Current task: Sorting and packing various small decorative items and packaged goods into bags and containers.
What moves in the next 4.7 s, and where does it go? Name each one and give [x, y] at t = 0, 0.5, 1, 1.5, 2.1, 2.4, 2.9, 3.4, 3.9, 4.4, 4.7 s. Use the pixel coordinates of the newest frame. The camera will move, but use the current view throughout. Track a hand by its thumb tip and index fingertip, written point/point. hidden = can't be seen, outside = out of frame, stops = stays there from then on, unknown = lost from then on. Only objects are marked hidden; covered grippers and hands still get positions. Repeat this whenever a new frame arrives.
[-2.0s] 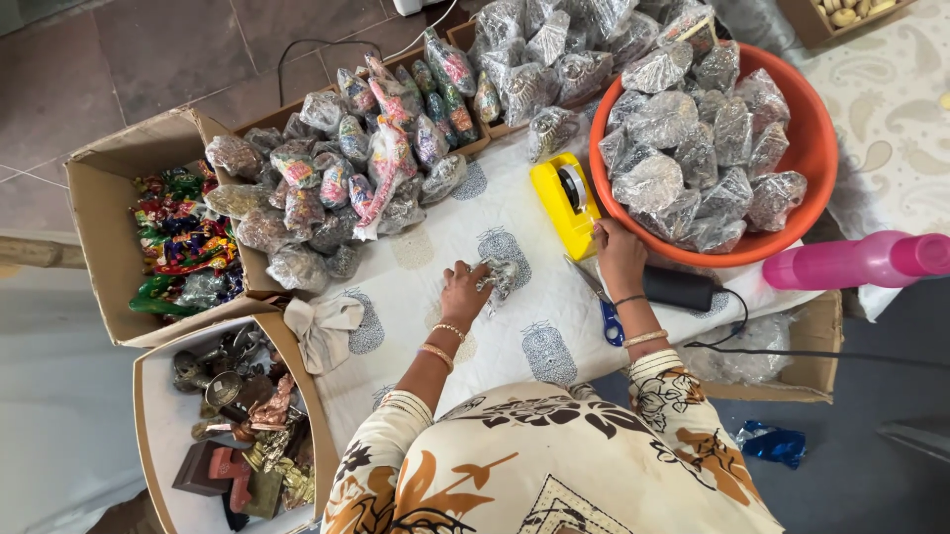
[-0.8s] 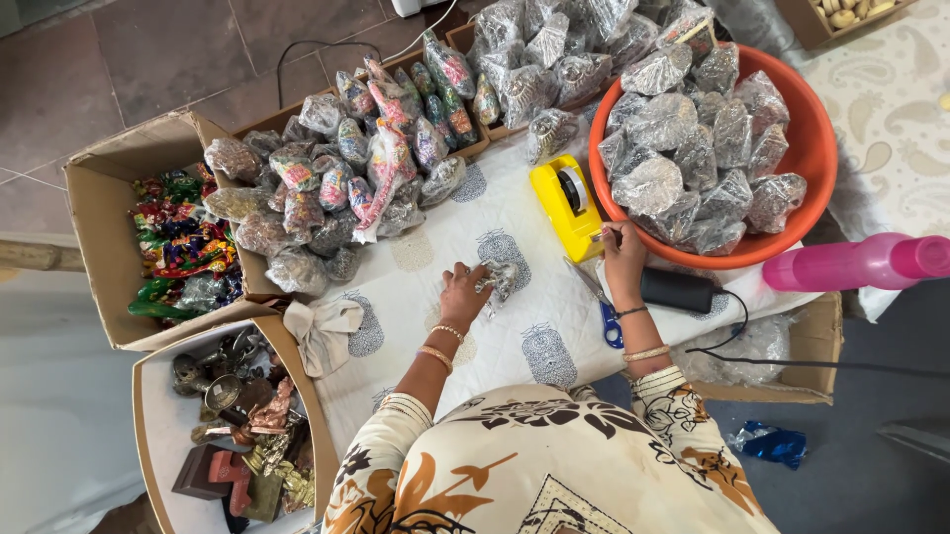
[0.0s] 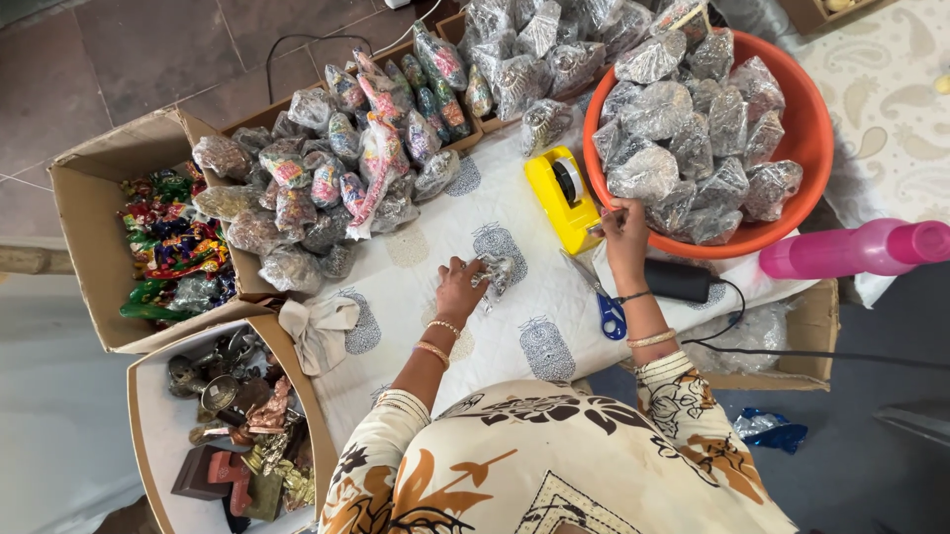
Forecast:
strip of clear tape: [592, 225] [598, 233] [590, 239] [564, 257] hidden hidden hidden hidden hidden hidden hidden
right hand: [605, 209]/[608, 207] [599, 236]/[606, 235] [594, 233]/[595, 233] [562, 262]/[564, 264] [492, 275]/[498, 271] [490, 274]/[496, 263] [493, 273]/[501, 261] [502, 263]/[499, 258] [507, 263]/[504, 256] [520, 304]/[519, 293] [512, 312]/[512, 300]

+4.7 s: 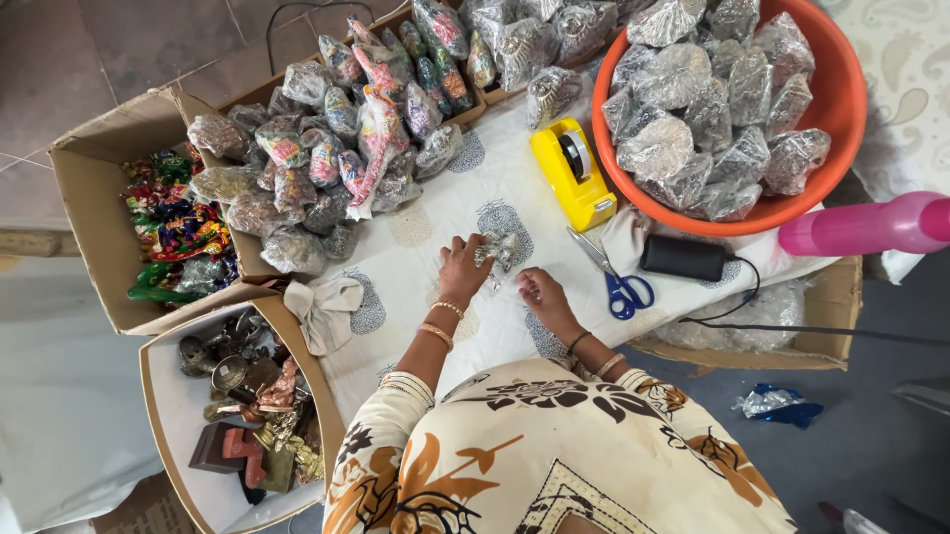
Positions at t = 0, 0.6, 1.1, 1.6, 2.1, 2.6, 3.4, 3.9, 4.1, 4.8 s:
small figurine wrapped in clear plastic: [500, 252] [500, 256] [508, 255] [505, 253] [490, 267] [519, 241] [509, 267] [490, 206] [492, 163] [505, 116]
left hand: [493, 261]/[485, 244] [492, 261]/[484, 244] [492, 258]/[483, 241] [482, 259]/[467, 236] [471, 251]/[465, 246] [497, 254]/[490, 232] [511, 282]/[502, 252] [493, 225]/[477, 199] [497, 183]/[477, 161] [499, 138]/[478, 113]
right hand: [520, 290]/[520, 278] [500, 276]/[508, 256] [519, 282]/[522, 258] [531, 285]/[535, 269] [498, 296]/[493, 255] [539, 247]/[531, 230] [528, 272]/[519, 240] [531, 270]/[532, 256] stops

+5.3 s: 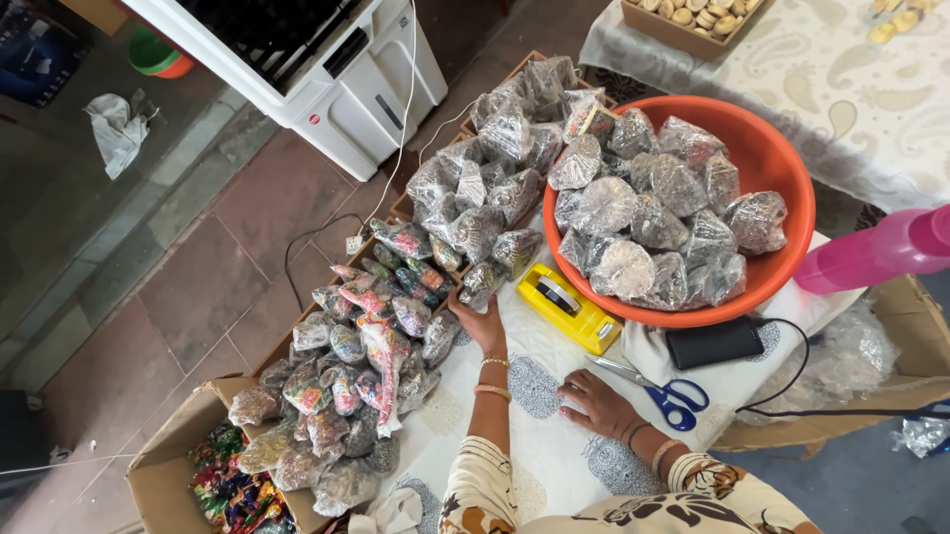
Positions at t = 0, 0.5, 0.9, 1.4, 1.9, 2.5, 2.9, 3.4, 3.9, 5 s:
crumpled clear plastic scrap: hidden hidden hidden hidden hidden hidden hidden [780, 360] [813, 404] [634, 478]
left hand: [495, 293]/[453, 286] [532, 382]/[507, 363] [555, 463]/[541, 433] [553, 467]/[538, 440] [547, 485]/[536, 446] [544, 491]/[531, 450] [540, 488]/[531, 460] [538, 495]/[531, 456] [531, 485]/[524, 452] [626, 478]/[638, 459]
right hand: [561, 412]/[560, 393] [554, 410]/[554, 393] [548, 405]/[546, 390] [596, 472]/[583, 447] [747, 432]/[754, 419] [757, 379]/[762, 376] [762, 398]/[773, 384] [768, 363]/[793, 355] [837, 403]/[841, 391] [643, 479]/[629, 441]

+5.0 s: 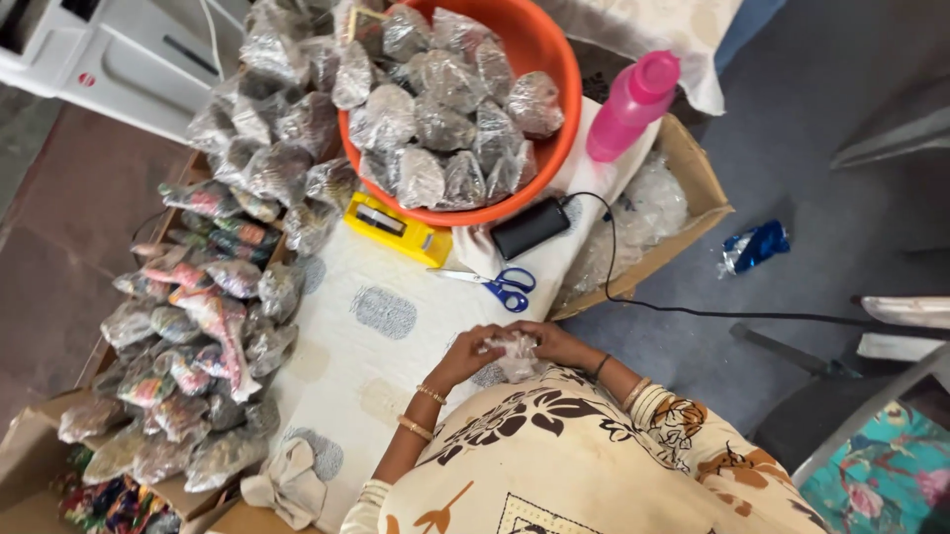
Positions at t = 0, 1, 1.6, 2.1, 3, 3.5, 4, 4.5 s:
clear plastic wrapping sheet: hidden hidden hidden [592, 276] [556, 314] [556, 319] [545, 322] [547, 323]
left hand: [503, 354]/[510, 336] [476, 360]/[468, 328] [480, 357]/[471, 325] [477, 358]/[467, 325] [534, 327]/[539, 319] [538, 349]/[535, 344] [522, 339]/[520, 341] [500, 330]/[494, 344]
right hand: [524, 353]/[508, 325] [644, 257]/[649, 257] [644, 232]/[649, 223] [598, 277]/[607, 265] [568, 338]/[560, 323] [578, 306]/[570, 294] [581, 298]/[573, 286] [597, 280]/[591, 279]

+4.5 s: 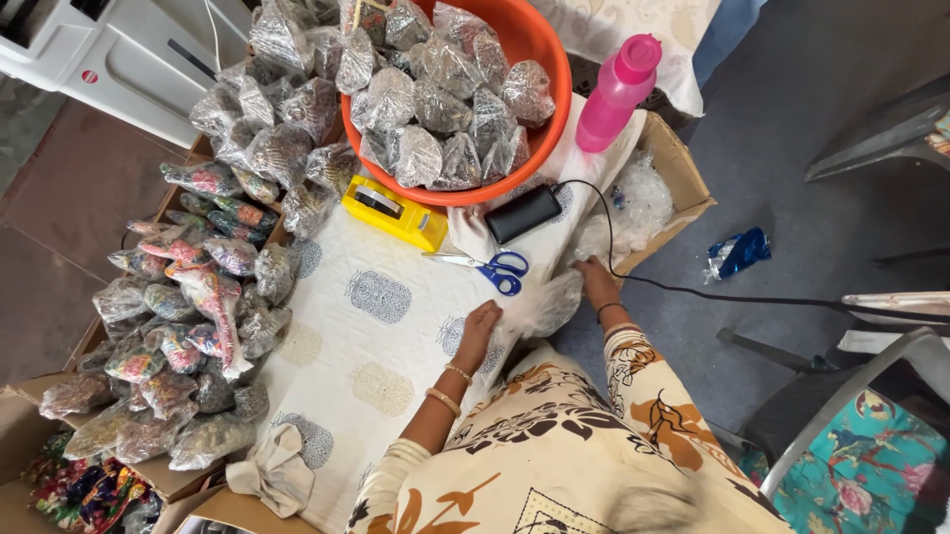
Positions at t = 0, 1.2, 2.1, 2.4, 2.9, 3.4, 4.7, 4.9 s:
clear plastic wrapping sheet: [540, 306] [460, 310] [440, 328] [424, 313] [445, 330] [444, 316] [419, 330] [418, 329]
small blue foil scrap: hidden [494, 259] [484, 297] [496, 290] [516, 280] [526, 267] [614, 250] [583, 267]
left hand: [496, 308]/[489, 322] [456, 332]/[431, 310] [408, 353]/[406, 330] [424, 361]/[428, 317] [448, 364]/[420, 322] [422, 352]/[415, 346] [457, 364]/[416, 310] [456, 362]/[416, 309]
right hand: [587, 268]/[581, 267] [483, 296]/[481, 282] [487, 294]/[474, 289] [470, 336]/[449, 318] [496, 298]/[493, 303] [510, 272]/[508, 264] [602, 253]/[608, 247] [588, 266]/[583, 256]

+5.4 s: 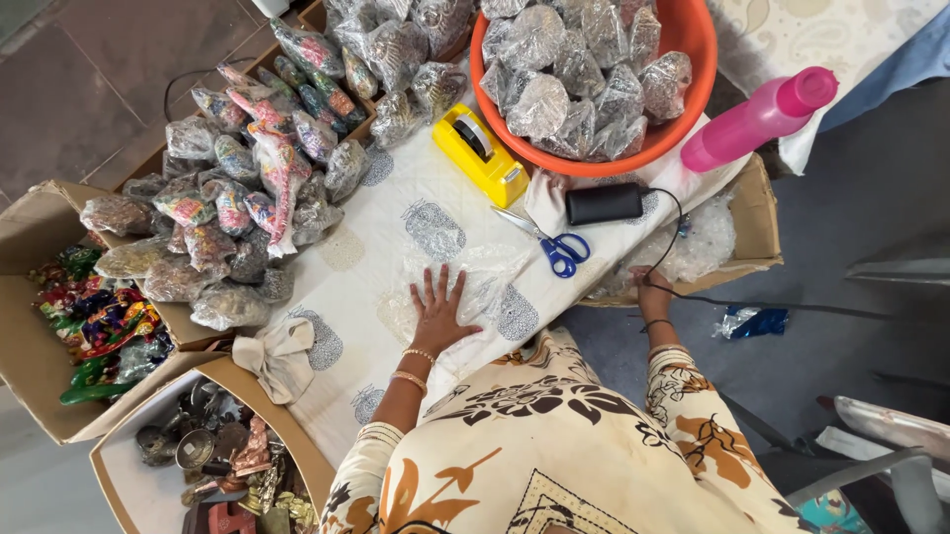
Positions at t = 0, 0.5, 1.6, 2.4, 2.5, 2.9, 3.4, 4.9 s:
clear plastic wrapping sheet: [457, 289] [454, 287] [444, 298] [459, 292] [459, 290] [451, 292] [444, 284] [457, 261]
left hand: [483, 334]/[461, 272] [493, 322]/[453, 271] [467, 301]/[453, 263] [474, 300]/[448, 257] [465, 286]/[454, 263] [474, 301]/[459, 253] [473, 299]/[458, 250] [451, 293]/[414, 277]
right hand: [630, 274]/[634, 269] [601, 287]/[602, 293] [485, 273]/[488, 263] [507, 261]/[504, 261] [506, 256]/[503, 256] [483, 263]/[483, 255] [493, 250]/[492, 249] [517, 264]/[514, 246]

